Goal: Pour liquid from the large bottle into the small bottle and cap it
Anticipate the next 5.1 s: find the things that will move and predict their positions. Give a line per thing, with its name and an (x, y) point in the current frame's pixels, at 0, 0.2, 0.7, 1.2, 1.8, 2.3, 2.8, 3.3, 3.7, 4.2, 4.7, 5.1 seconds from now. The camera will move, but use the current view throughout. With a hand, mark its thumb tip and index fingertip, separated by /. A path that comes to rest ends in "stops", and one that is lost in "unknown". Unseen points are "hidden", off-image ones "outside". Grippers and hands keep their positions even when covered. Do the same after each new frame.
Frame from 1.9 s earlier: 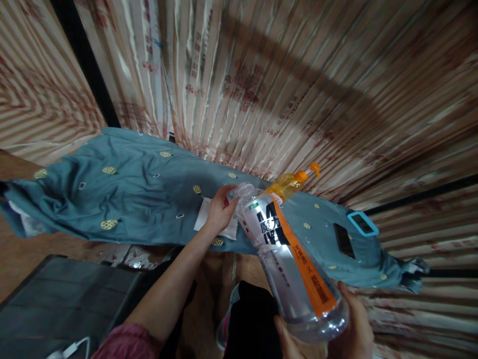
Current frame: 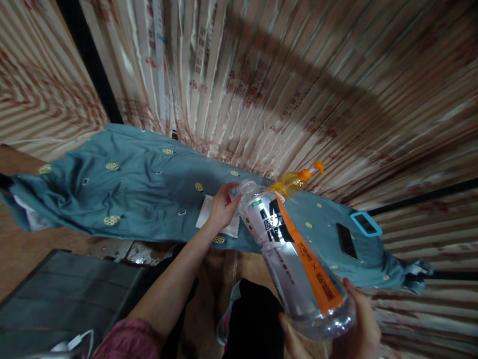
large clear bottle with silver and orange label: (296, 260) (295, 260) (296, 261) (296, 260) (296, 260) (296, 260) (296, 260) (296, 260) (296, 260) (296, 260) (296, 261) (286, 263)

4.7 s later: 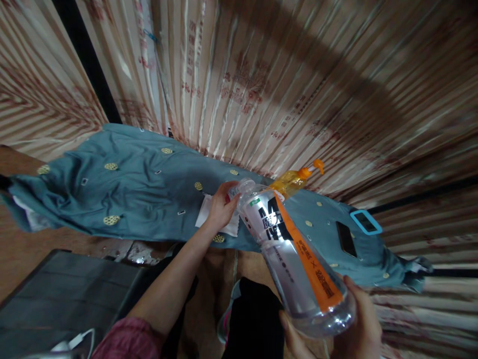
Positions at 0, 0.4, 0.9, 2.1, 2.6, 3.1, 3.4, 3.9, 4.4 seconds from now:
large clear bottle with silver and orange label: (295, 259) (285, 261) (278, 253) (305, 239) (284, 235) (277, 240) (277, 239) (281, 245) (289, 248)
small clear bottle: (233, 191) (232, 192) (233, 193) (236, 195) (235, 197) (238, 197) (240, 195) stops
left hand: (241, 193)/(239, 185) (243, 194)/(240, 189) (242, 195)/(240, 187) (245, 210)/(233, 180) (243, 211)/(228, 180) (249, 206)/(238, 180) (247, 202)/(242, 182) (246, 202)/(244, 185) (247, 204)/(245, 185)
right hand: (286, 317)/(340, 276) (282, 319)/(343, 278) (286, 305)/(308, 279) (320, 298)/(288, 262) (310, 280)/(288, 258) (307, 277)/(287, 259) (307, 274)/(289, 257) (312, 277)/(294, 261) (326, 289)/(306, 267)

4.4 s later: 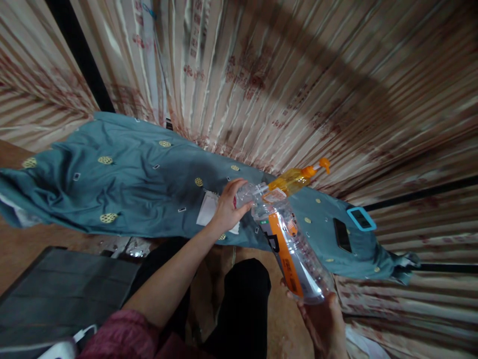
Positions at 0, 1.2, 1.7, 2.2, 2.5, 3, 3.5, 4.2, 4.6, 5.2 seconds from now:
large clear bottle with silver and orange label: (291, 247) (303, 249) (308, 250) (310, 250) stops
right hand: (329, 290)/(307, 266) (346, 297)/(327, 261) (352, 298)/(331, 263) (351, 299)/(333, 261) (344, 298)/(333, 263) (350, 294)/(335, 260) (354, 298)/(335, 260) (356, 296)/(336, 263) (363, 297)/(341, 260) (362, 298)/(341, 260)

